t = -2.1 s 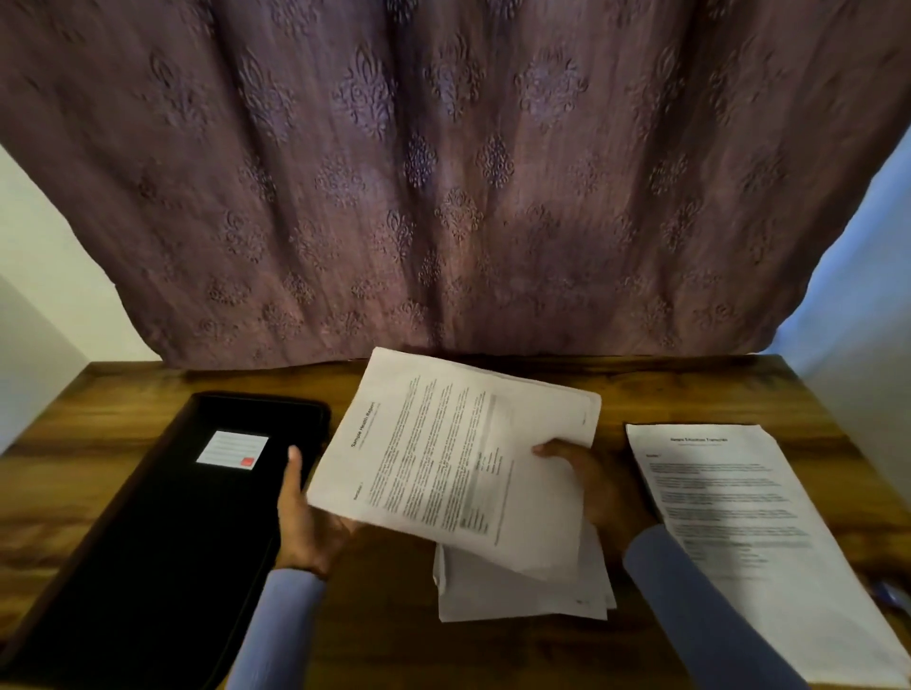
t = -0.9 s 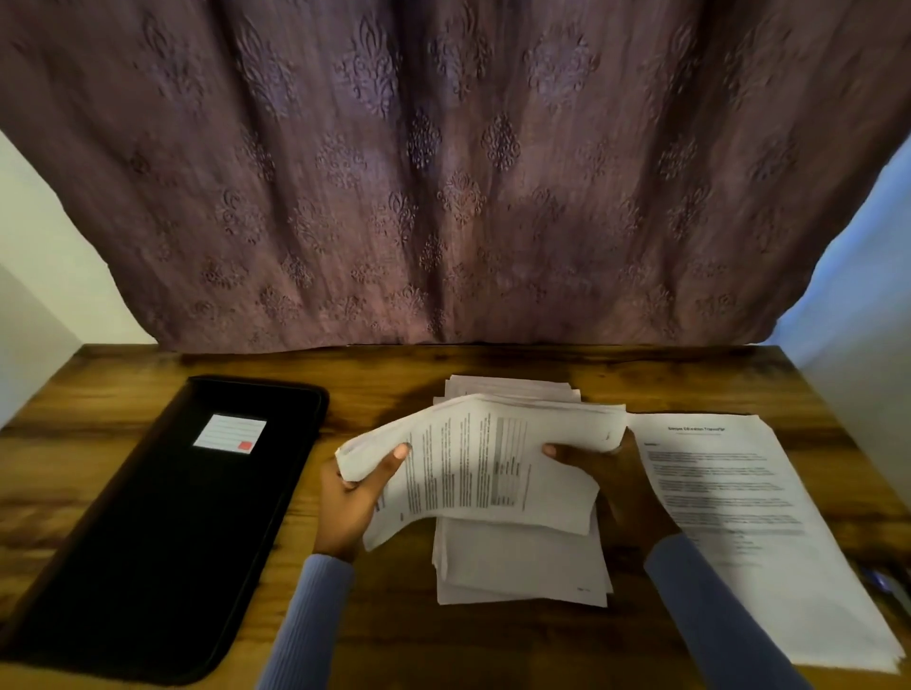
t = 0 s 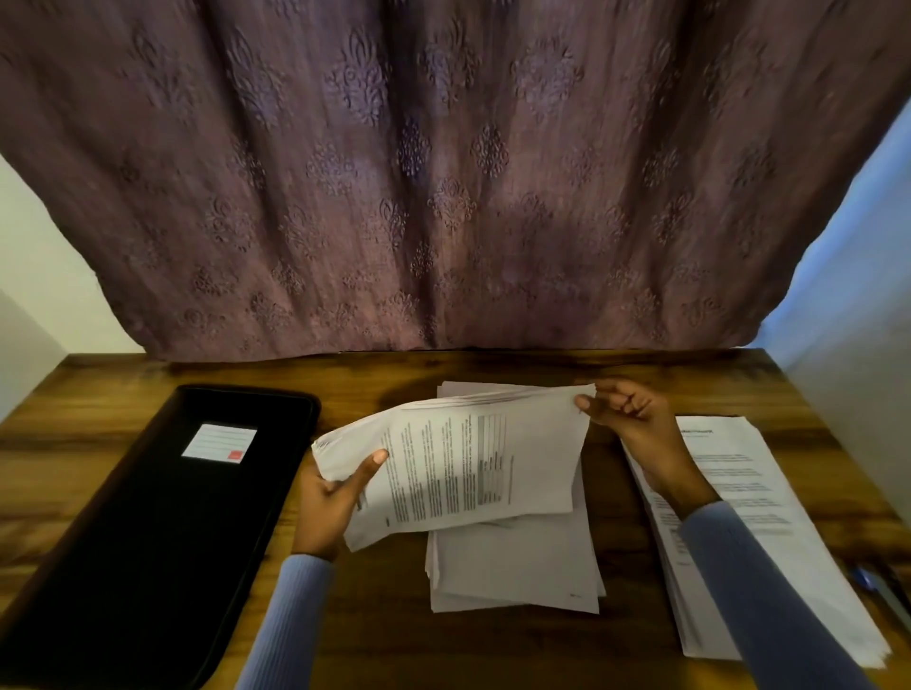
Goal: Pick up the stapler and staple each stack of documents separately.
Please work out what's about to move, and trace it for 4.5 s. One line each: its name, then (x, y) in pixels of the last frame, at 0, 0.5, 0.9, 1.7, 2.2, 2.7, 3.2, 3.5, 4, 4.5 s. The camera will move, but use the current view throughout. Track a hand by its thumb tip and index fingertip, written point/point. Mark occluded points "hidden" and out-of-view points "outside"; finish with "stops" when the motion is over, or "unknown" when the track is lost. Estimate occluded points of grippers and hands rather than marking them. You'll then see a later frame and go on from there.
health report paper stack: (455, 462) (457, 469) (468, 494) (461, 503) (457, 507) (453, 500) (459, 490) (470, 482) (469, 487) (464, 492)
left hand: (383, 458)/(371, 431) (385, 465)/(378, 441) (384, 452)/(379, 441) (363, 444)/(368, 440) (356, 454)/(356, 462) (349, 465)/(343, 472) (357, 470)/(351, 483) (384, 562)/(378, 551) (393, 589)/(392, 575) (389, 593)/(385, 580)
right hand: (578, 404)/(583, 388) (577, 409)/(570, 394) (570, 393)/(570, 378) (552, 418)/(549, 409) (539, 505)/(542, 482) (566, 505)/(568, 495) (574, 500)/(576, 491) (583, 505)/(584, 495) (585, 511)/(586, 504) (578, 515)/(579, 506)

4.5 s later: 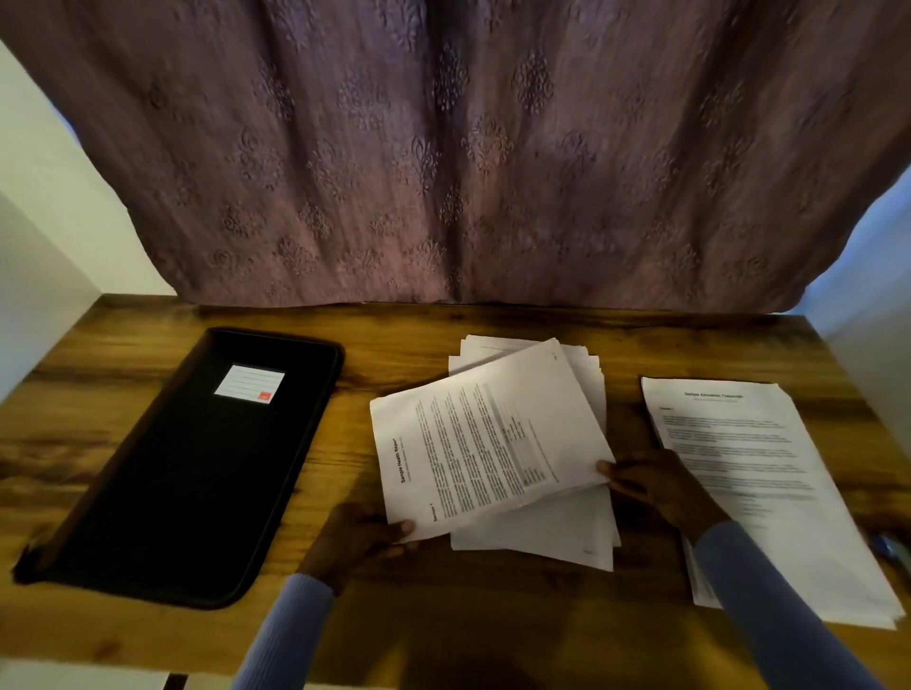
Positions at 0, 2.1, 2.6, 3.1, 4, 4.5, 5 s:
health report paper stack: (487, 441) hidden hidden hidden (512, 458) (513, 462) (513, 468)
blue and silver stapler: (894, 555) (894, 555) hidden hidden (560, 592) (573, 594) (551, 598)

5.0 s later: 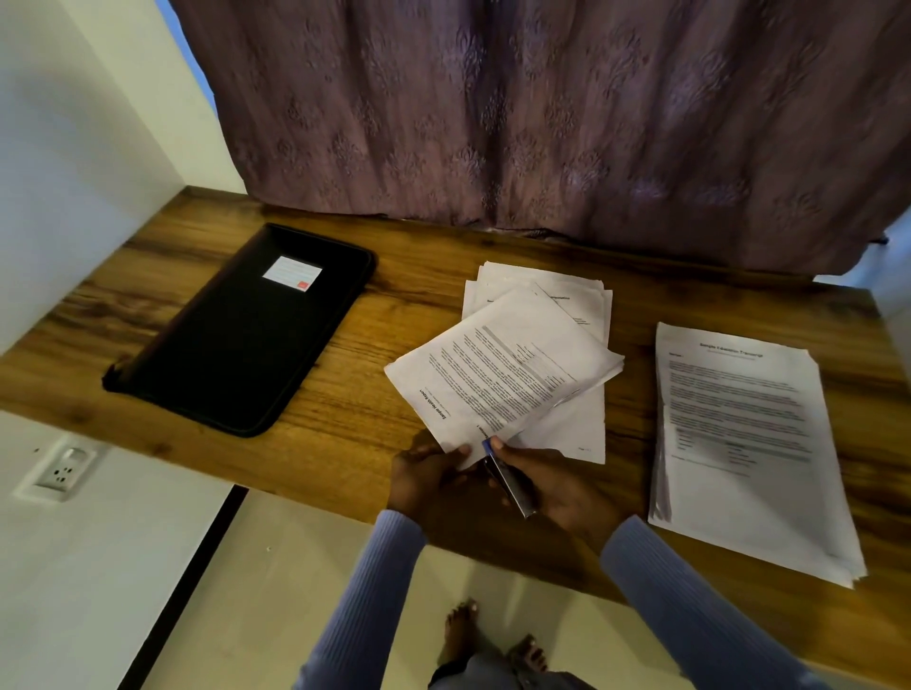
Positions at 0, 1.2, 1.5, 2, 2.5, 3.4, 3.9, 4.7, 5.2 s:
blue and silver stapler: (508, 478) (497, 488) (496, 488) (498, 485) (499, 492) (498, 494) (517, 487) (548, 478) (690, 494)
left hand: (470, 449)/(465, 446) (462, 465)/(459, 462) (462, 468)/(464, 465) (462, 438)/(466, 438) (482, 447)/(471, 441) (482, 453)/(476, 451) (466, 452)/(462, 447) (473, 459)/(456, 444) unknown
right hand: (489, 444)/(484, 462) (474, 452)/(475, 459) (470, 453)/(471, 462) (471, 449)/(474, 456) (471, 453)/(471, 455) (471, 456)/(471, 450) (496, 455)/(490, 456) (520, 443)/(520, 447) unknown

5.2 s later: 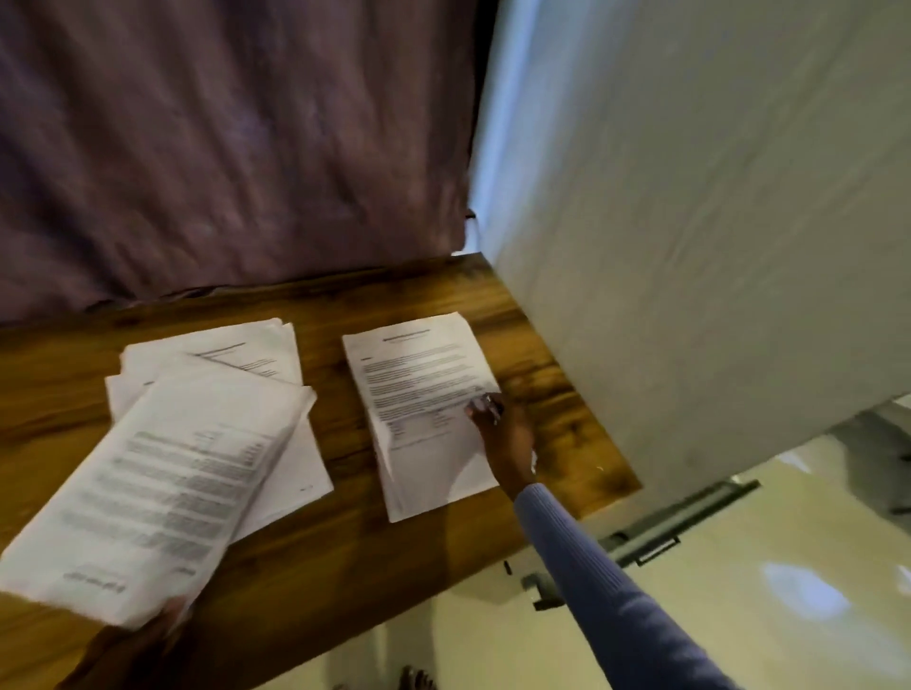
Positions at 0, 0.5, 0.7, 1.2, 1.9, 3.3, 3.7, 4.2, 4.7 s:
health report paper stack: (189, 463) (205, 450) (211, 445) (209, 444) (130, 433) (204, 412) (321, 385) (459, 404) (460, 402)
blue and silver stapler: (400, 480) (495, 428) (525, 411) (533, 421) stops

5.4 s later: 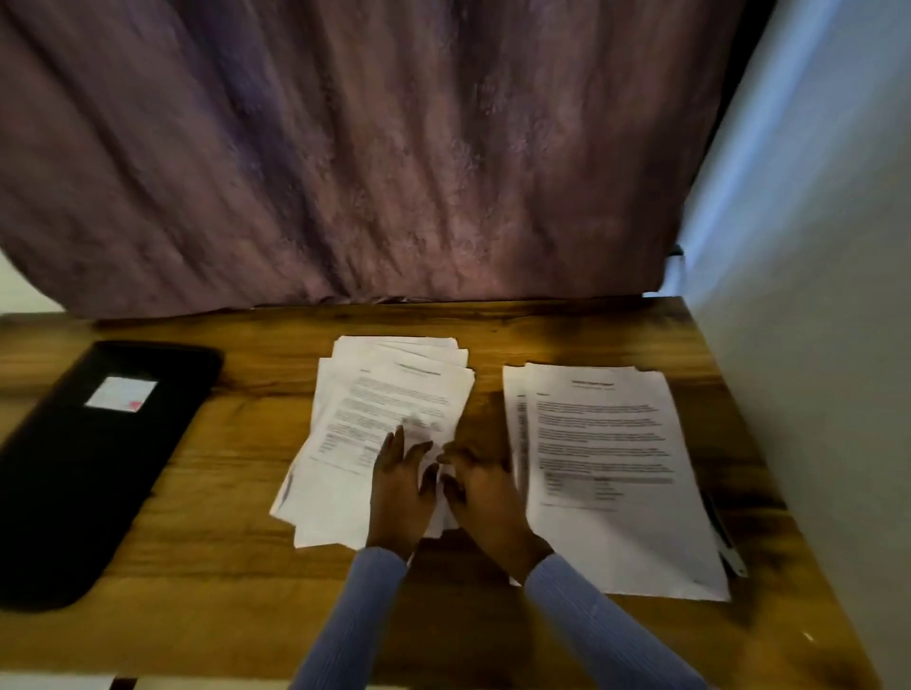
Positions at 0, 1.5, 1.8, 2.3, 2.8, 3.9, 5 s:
internship documentation paper stack: (377, 441) (419, 459) (417, 454) (427, 455) (425, 464) (427, 454) (424, 454)
left hand: (435, 466)/(426, 440) (378, 455)/(346, 401) (355, 417)/(332, 382) (344, 399)/(341, 398) (324, 399)/(333, 403) (341, 391)/(338, 391) (323, 385)/(331, 390)
right hand: (445, 470)/(441, 450) (390, 490)/(382, 458) (370, 487)/(382, 453) (342, 416)/(374, 401) (360, 397)/(375, 368) (342, 372)/(360, 369) (365, 371)/(372, 361)

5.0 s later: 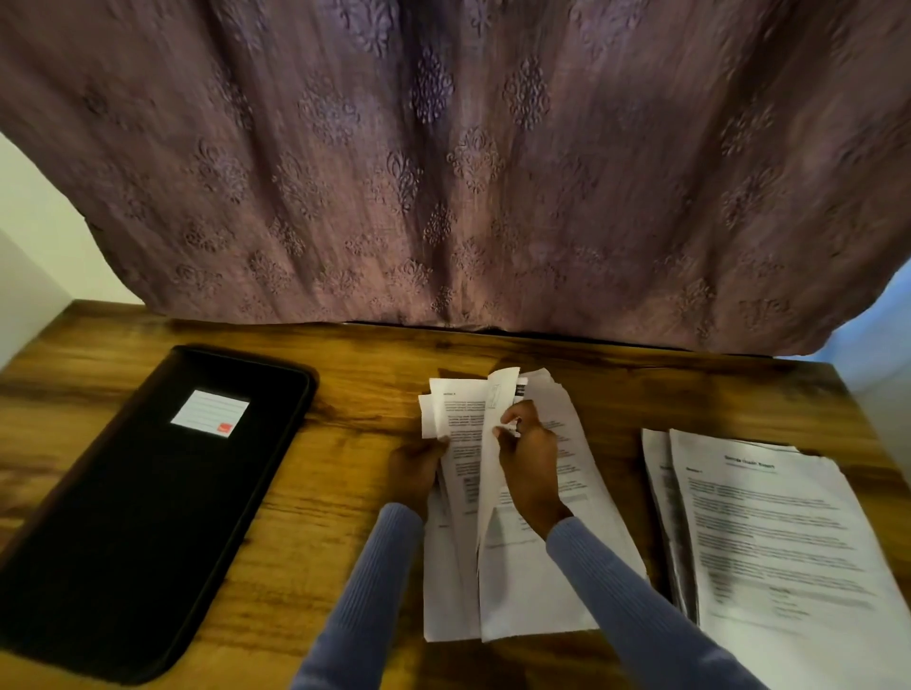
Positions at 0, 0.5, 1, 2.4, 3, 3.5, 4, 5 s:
internship documentation paper stack: (524, 509) (526, 508) (530, 513) (482, 448) (491, 467) (502, 463) (489, 456) (438, 461)
left hand: (445, 434)/(450, 439) (436, 457)/(439, 434) (433, 435)/(433, 434) (413, 424)/(413, 398) (435, 421)/(420, 400) (441, 441)/(433, 420) (437, 455)/(431, 425) (366, 464)/(388, 459)
right hand: (499, 425)/(506, 414) (488, 428)/(508, 381) (475, 432)/(479, 414) (536, 441)/(550, 410) (536, 460)/(548, 402) (545, 460)/(562, 409) (528, 480)/(542, 426) (520, 470)/(529, 445)

